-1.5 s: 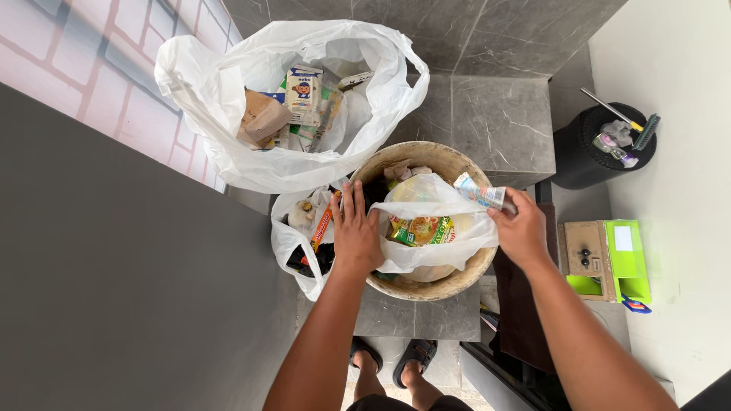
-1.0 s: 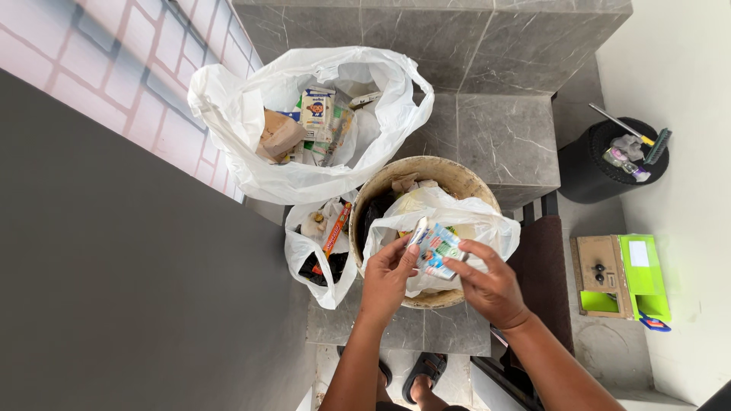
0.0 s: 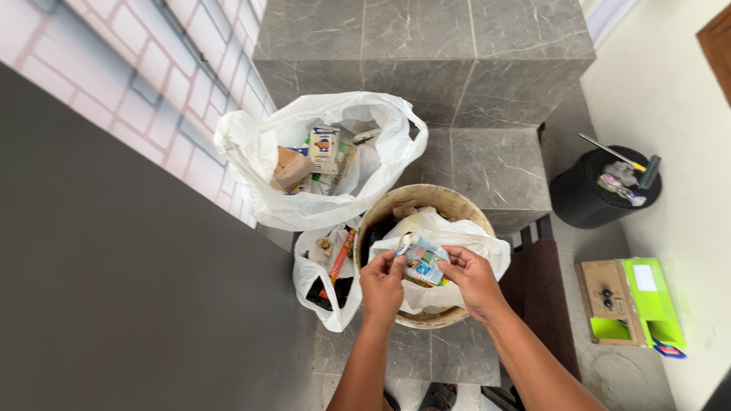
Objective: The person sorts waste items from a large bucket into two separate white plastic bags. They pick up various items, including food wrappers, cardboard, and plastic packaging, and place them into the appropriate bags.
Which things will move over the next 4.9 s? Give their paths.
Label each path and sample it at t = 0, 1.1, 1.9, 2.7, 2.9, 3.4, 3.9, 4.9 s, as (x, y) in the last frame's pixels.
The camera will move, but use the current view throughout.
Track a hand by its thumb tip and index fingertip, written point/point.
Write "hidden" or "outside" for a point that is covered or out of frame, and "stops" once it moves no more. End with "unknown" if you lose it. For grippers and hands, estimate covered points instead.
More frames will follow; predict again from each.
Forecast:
small light-blue drink carton: (424, 259) (333, 161) (308, 133) stops
white plastic bag with yellow noodle wrappers: (445, 245) (445, 245) (414, 257) (435, 234) (435, 236) (414, 261) (410, 264) (408, 267)
left hand: (403, 256)/(404, 252) (328, 263)/(320, 249) (412, 302)/(392, 287) (408, 240)/(404, 216) (397, 231)/(390, 202) (395, 276)/(407, 249) (385, 281)/(391, 258) (377, 284)/(371, 245)
right hand: (439, 262)/(435, 249) (361, 168)/(370, 165) (453, 257)/(443, 236) (507, 182)/(492, 176) (525, 168)/(508, 162) (433, 275)/(421, 263) (443, 251)/(442, 241) (394, 269)/(387, 264)

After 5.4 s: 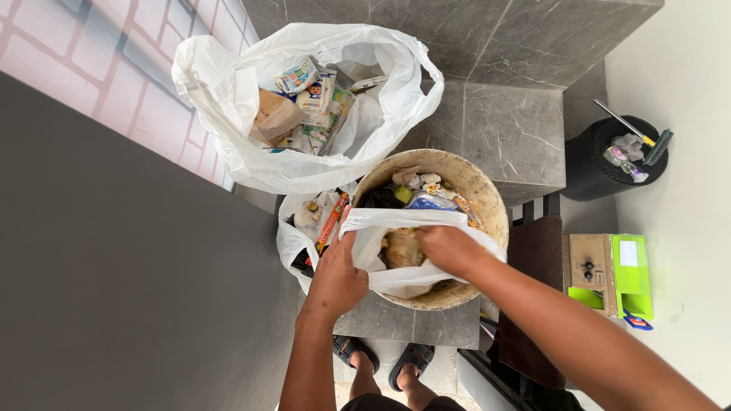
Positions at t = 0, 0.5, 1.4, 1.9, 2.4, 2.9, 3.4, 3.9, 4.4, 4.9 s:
white plastic bag with yellow noodle wrappers: (409, 251) (422, 258) (434, 256) (432, 245) (403, 231) (397, 220) (453, 219) (443, 200) (334, 237) (321, 219)
small white sorting bag: (310, 234) (310, 234) (310, 234) (310, 234) (310, 234) (310, 234) (310, 234) (315, 242) (300, 255) (283, 250)
left hand: (353, 270)/(355, 206) (370, 302)/(366, 231) (400, 304)/(380, 231) (407, 263)/(399, 183) (375, 205)/(381, 209) (400, 216)/(407, 210) (445, 267)/(448, 232) (299, 261)/(288, 243) (278, 289)/(261, 255) (268, 309)/(251, 254)
right hand: (428, 242)/(422, 240) (455, 247)/(451, 247) (516, 256)/(472, 210) (441, 223)/(434, 216) (434, 254)/(424, 186) (384, 265)/(381, 234) (438, 250)/(442, 229) (428, 209)/(433, 184) (319, 266)/(324, 240) (316, 239)/(315, 213)

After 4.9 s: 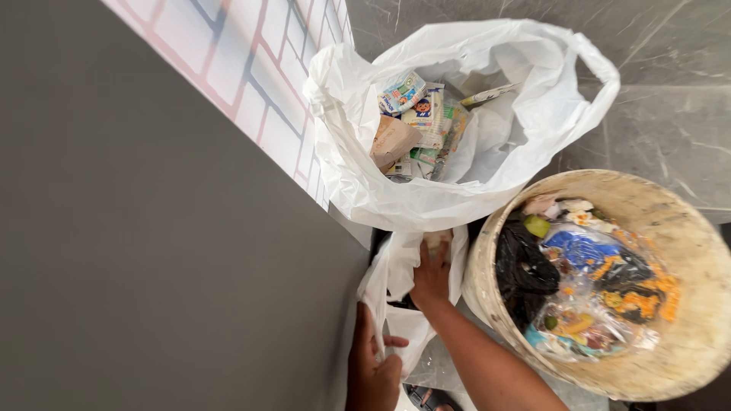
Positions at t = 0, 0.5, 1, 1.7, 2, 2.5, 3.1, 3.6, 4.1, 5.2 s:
white plastic bag with yellow noodle wrappers: (418, 253) (424, 258) (433, 259) (448, 254) stops
small white sorting bag: (400, 291) (405, 300) (417, 292) (437, 291) stops
clear plastic packaging with blue print: (594, 274) (594, 274) (594, 274) (594, 274) (594, 274) (592, 261) (601, 260) (615, 264) (657, 271) outside
left hand: (389, 365)/(364, 296) (397, 374)/(365, 304) (409, 356)/(378, 293) (463, 331)/(440, 307) (574, 330)/(562, 300) (590, 309)/(580, 309) (589, 300)/(583, 304) (593, 315)/(593, 313) (602, 334)/(576, 313) (529, 278)/(534, 257)
right hand: (414, 277)/(412, 246) (406, 293)/(412, 256) (384, 297)/(377, 277) (526, 345)/(507, 328) (687, 273)/(668, 255) (618, 247)/(600, 229) (621, 249)/(618, 246) (616, 243)/(619, 244) (621, 247)/(605, 239) (592, 300)/(568, 277)

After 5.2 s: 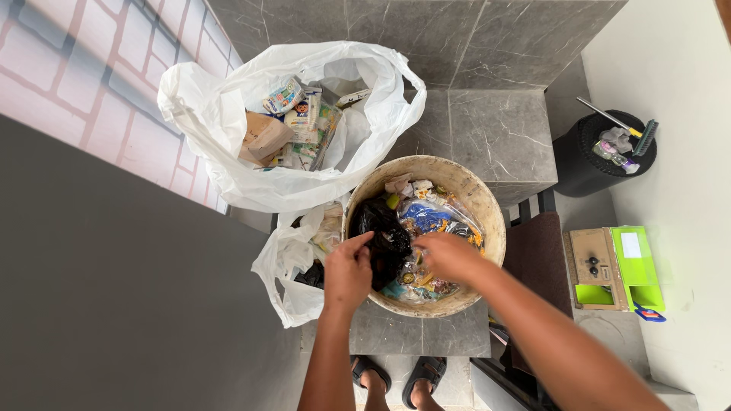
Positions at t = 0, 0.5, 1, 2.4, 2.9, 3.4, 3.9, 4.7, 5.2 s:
black plastic bag: (382, 237) (376, 235) (397, 239) (407, 250) (410, 257) (406, 279) (393, 257) (414, 267) (405, 274)
flat brown paper wrapper: hidden hidden hidden (412, 260) (414, 258) (418, 276) (409, 243) (421, 247) (446, 234)
left hand: (365, 249)/(370, 231) (372, 261)/(353, 221) (373, 235)/(374, 210) (388, 272)/(369, 232) (410, 272)/(369, 227) (393, 279)/(378, 227) (451, 297)/(415, 271) (421, 277)/(387, 262) (398, 256)/(398, 241)
right hand: (425, 261)/(413, 245) (394, 221)/(394, 215) (416, 200)/(414, 196) (427, 277)/(424, 261) (432, 267)/(428, 253) (432, 289)/(433, 273) (422, 238)/(436, 235) (457, 236)/(454, 231) (495, 220)/(485, 218)

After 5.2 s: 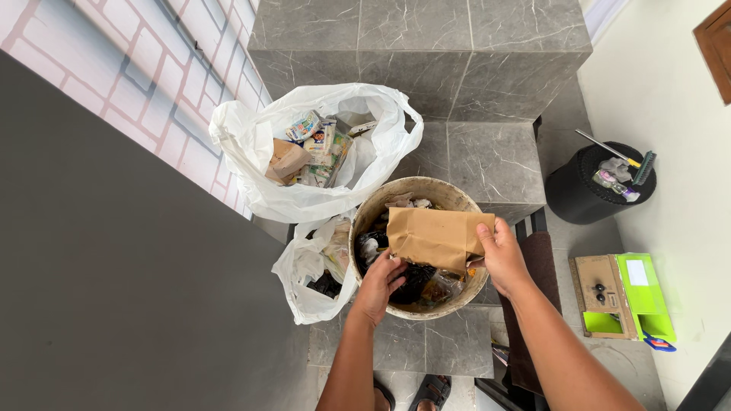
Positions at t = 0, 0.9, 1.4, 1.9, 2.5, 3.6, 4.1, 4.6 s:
flat brown paper wrapper: (439, 237) (436, 245) (365, 163) (319, 125) stops
left hand: (396, 256)/(398, 246) (389, 238)/(395, 253) (345, 256)/(344, 258) (350, 253)/(348, 253) (378, 254)/(378, 233) (385, 281)/(379, 275) (376, 261)/(381, 257) (391, 274)/(389, 263)
right hand: (482, 225)/(474, 225) (470, 260)/(459, 236) (388, 169)/(391, 159) (389, 186)/(382, 179) (425, 298)/(432, 304) (445, 262)/(431, 253) (417, 289)/(414, 258) (448, 260)/(437, 243)

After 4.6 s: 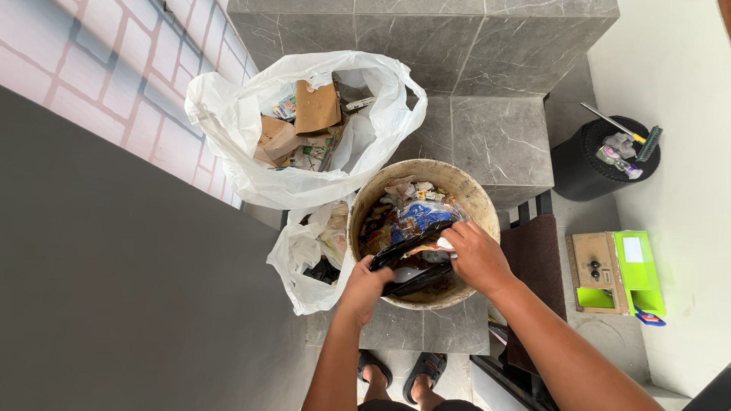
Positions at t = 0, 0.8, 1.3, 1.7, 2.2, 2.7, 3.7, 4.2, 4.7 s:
black plastic bag: (413, 260) (416, 270) (405, 271) (422, 274) (428, 279) (425, 281) (423, 278) (437, 267) (437, 269)
white plastic spoon: hidden hidden hidden (442, 252) (466, 250) (432, 234) (347, 141) stops
crumpled white tissue: (408, 274) (426, 250) (429, 261) (432, 269) (432, 269) (432, 269) (441, 269) (460, 257) (467, 250)
left hand: (393, 269)/(392, 256) (412, 301)/(393, 271) (405, 300)/(398, 274) (400, 273)/(408, 274) (388, 275)/(400, 276) (390, 277)/(401, 277) (395, 282)/(397, 268) (420, 309)/(404, 278) (420, 305)/(401, 276)
right hand: (455, 255)/(444, 238) (428, 280)/(429, 257) (425, 283)/(417, 281) (445, 255)/(444, 248) (473, 243)/(475, 241) (434, 224)/(437, 210) (451, 270)/(445, 252) (471, 243)/(465, 226) (475, 245)/(467, 225)

